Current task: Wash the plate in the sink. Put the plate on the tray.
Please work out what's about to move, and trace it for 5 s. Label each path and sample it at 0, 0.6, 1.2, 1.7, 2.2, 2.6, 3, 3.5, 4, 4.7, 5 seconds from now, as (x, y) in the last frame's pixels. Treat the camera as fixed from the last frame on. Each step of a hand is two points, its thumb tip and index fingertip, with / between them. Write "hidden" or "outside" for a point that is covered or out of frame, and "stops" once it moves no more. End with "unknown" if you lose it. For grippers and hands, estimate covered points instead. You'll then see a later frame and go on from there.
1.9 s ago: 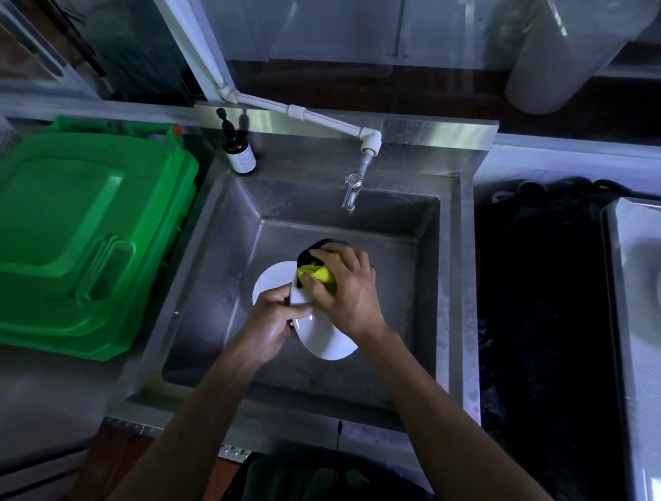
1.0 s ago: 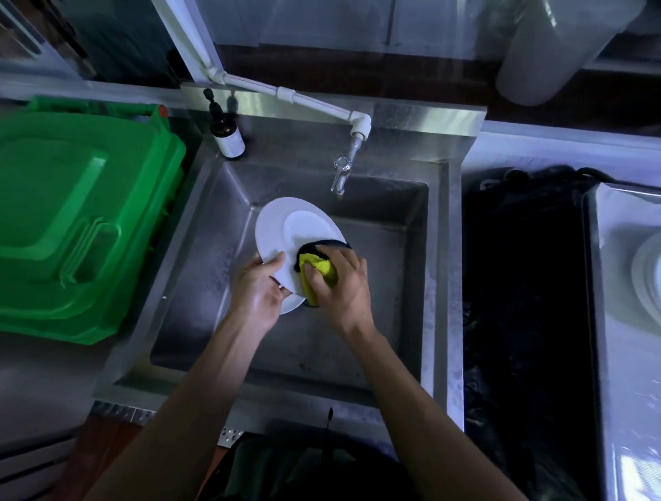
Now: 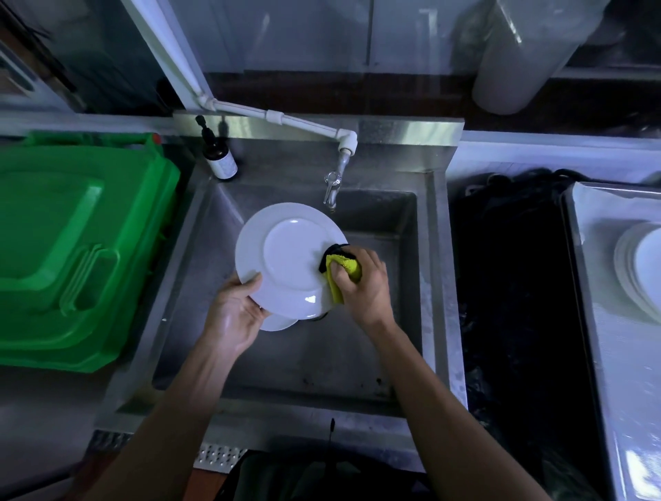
yellow and black cleaning cloth: (339, 268) (320, 254) (325, 272) (460, 316) outside outside outside outside outside (428, 285) (320, 275)
white round plate: (292, 260) (305, 286) (306, 276) (398, 245) (642, 250) outside outside outside outside outside hidden
left hand: (263, 275)/(270, 260) (277, 295)/(285, 280) (290, 277)/(299, 273) (372, 266)/(405, 262) (619, 268)/outside outside outside outside (638, 322)/(660, 317) (356, 290)/(363, 280) (266, 292)/(270, 282)
right hand: (334, 266)/(338, 253) (311, 253)/(320, 234) (316, 274)/(325, 258) (446, 315)/(465, 291) outside outside outside outside outside (420, 289)/(427, 267) (314, 280)/(316, 261)

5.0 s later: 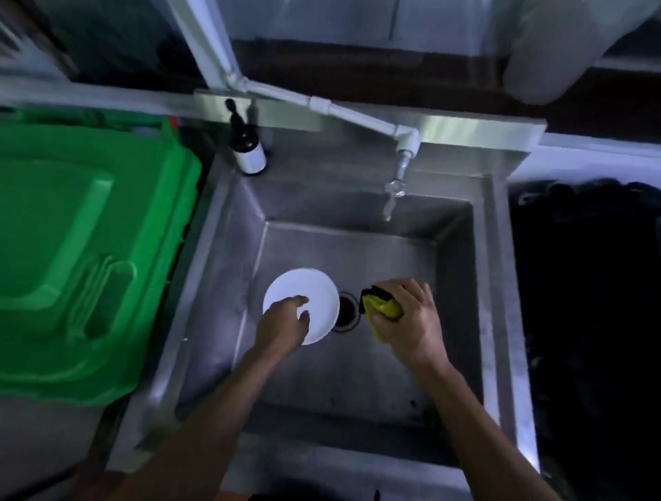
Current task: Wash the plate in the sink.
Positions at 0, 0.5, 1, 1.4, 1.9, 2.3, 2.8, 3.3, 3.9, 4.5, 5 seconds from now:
yellow and black cleaning cloth: (380, 307) (310, 303) (308, 303) (320, 316) (342, 335) (357, 326) (383, 311) (404, 289) (371, 301) (382, 282) (397, 311)
white round plate: (302, 305) (302, 305) (302, 305) (304, 312) (307, 322) (342, 309) (363, 294) (390, 318) (397, 326) (372, 325) (363, 298)
left hand: (304, 312)/(306, 298) (265, 310)/(269, 313) (269, 309)/(261, 304) (277, 320)/(274, 315) (288, 338)/(286, 321) (318, 337)/(317, 311) (341, 332)/(344, 303) (364, 351)/(367, 318) (365, 357)/(367, 328) (344, 361)/(342, 321) (345, 329)/(340, 312)
right hand: (372, 312)/(376, 290) (305, 309)/(306, 291) (304, 308)/(303, 291) (316, 320)/(314, 304) (334, 340)/(336, 320) (346, 332)/(351, 311) (372, 334)/(380, 300) (400, 301)/(407, 277) (361, 328)/(358, 295) (380, 294)/(385, 267) (390, 330)/(396, 303)

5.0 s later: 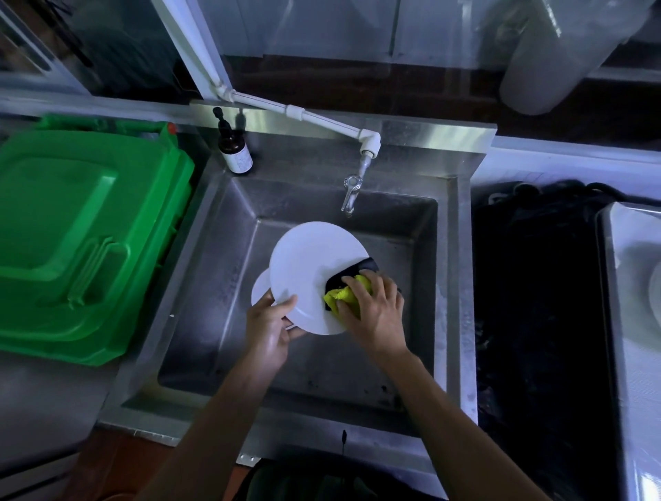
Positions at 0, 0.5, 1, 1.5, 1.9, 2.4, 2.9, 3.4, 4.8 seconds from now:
yellow and black cleaning cloth: (347, 288) (323, 307) (327, 302) (304, 276) (251, 278) (229, 278) (267, 280) (258, 300) (278, 281)
white round plate: (320, 278) (317, 275) (302, 279) (281, 307) (265, 318) (243, 326) (230, 291) (251, 271) (250, 290)
left hand: (299, 300)/(297, 288) (289, 297)/(294, 287) (275, 303)/(277, 290) (254, 323)/(255, 302) (233, 331)/(241, 309) (208, 338)/(220, 314) (206, 319)/(212, 292) (232, 301)/(229, 280) (227, 280)/(253, 269)
right hand: (339, 304)/(348, 282) (301, 334)/(306, 305) (308, 317)/(321, 295) (298, 282)/(312, 261) (235, 294)/(245, 266) (214, 289)/(227, 261) (258, 282)/(278, 261) (245, 301)/(270, 284) (266, 284)/(284, 260)

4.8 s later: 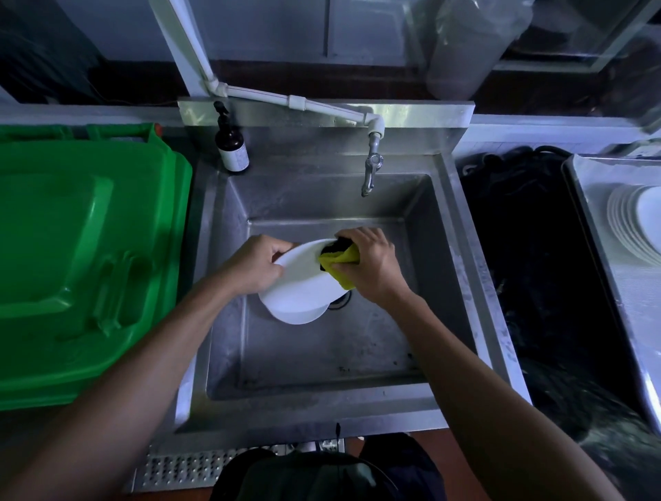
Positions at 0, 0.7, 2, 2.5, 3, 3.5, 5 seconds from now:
yellow and black cleaning cloth: (339, 259) (334, 266) (349, 280) (343, 294) (308, 299) (310, 287) (319, 253)
white round plate: (306, 276) (312, 268) (316, 268) (295, 265) (302, 272) (295, 269) (323, 307)
left hand: (278, 271)/(306, 254) (284, 271)/(319, 252) (292, 267)/(300, 267) (280, 268)/(278, 263) (283, 284)/(286, 276) (282, 284)/(289, 272) (305, 321)/(311, 304)
right hand: (330, 263)/(338, 238) (326, 265)/(337, 254) (350, 273)/(353, 263) (334, 293)/(341, 279) (314, 305)/(311, 273) (296, 300)/(313, 275) (312, 256)/(321, 238)

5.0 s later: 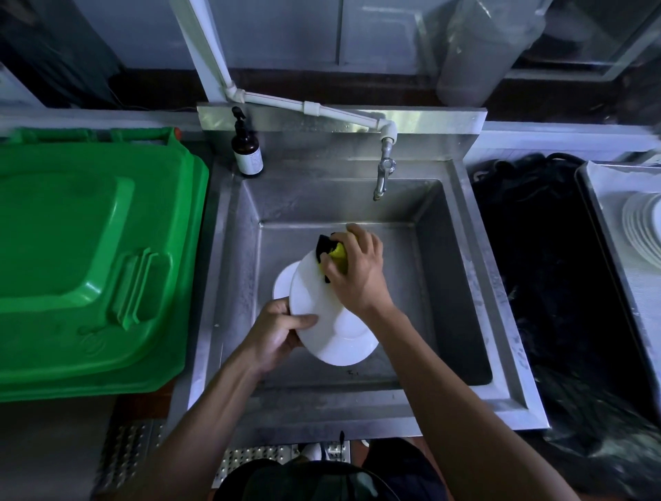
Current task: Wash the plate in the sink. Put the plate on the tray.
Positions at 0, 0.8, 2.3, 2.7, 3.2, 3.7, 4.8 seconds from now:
yellow and black cleaning cloth: (333, 254) (314, 266) (337, 277) (355, 263) (385, 245) (442, 244) outside
white round plate: (336, 307) (321, 296) (303, 265) (313, 263) (367, 275) (431, 250) outside
left hand: (318, 321)/(324, 304) (301, 308)/(309, 291) (279, 282)/(291, 269) (292, 287)/(303, 268) (343, 295)/(351, 282) (418, 264)/(430, 254) outside
right hand: (326, 257)/(334, 239) (311, 276)/(316, 250) (330, 289)/(345, 260) (347, 268)/(363, 243) (374, 254)/(393, 220) (434, 256)/(444, 225) outside

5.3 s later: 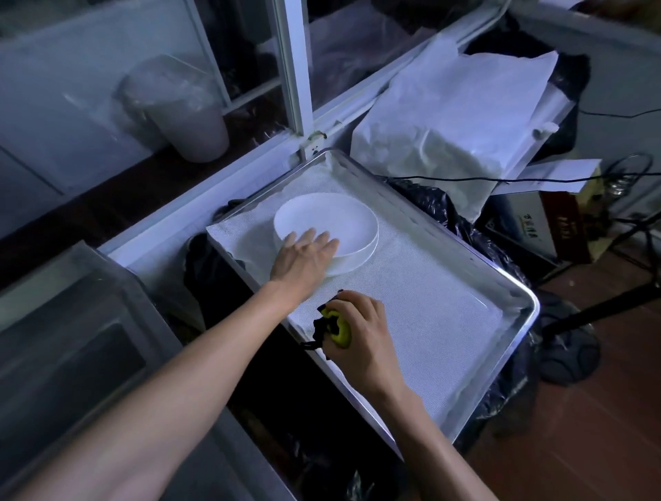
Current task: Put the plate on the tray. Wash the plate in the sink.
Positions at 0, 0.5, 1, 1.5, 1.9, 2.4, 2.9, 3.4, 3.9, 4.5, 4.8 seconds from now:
yellow and black cleaning cloth: (333, 327) (331, 338) (285, 364) (97, 500) outside outside outside outside outside outside outside
left hand: (312, 255)/(334, 233) (298, 272)/(330, 248) (244, 325)/(257, 311) outside outside outside outside outside outside outside outside
right hand: (328, 337)/(325, 308) (323, 348)/(323, 320) (277, 383)/(272, 348) outside/(84, 480) outside outside outside outside outside outside outside

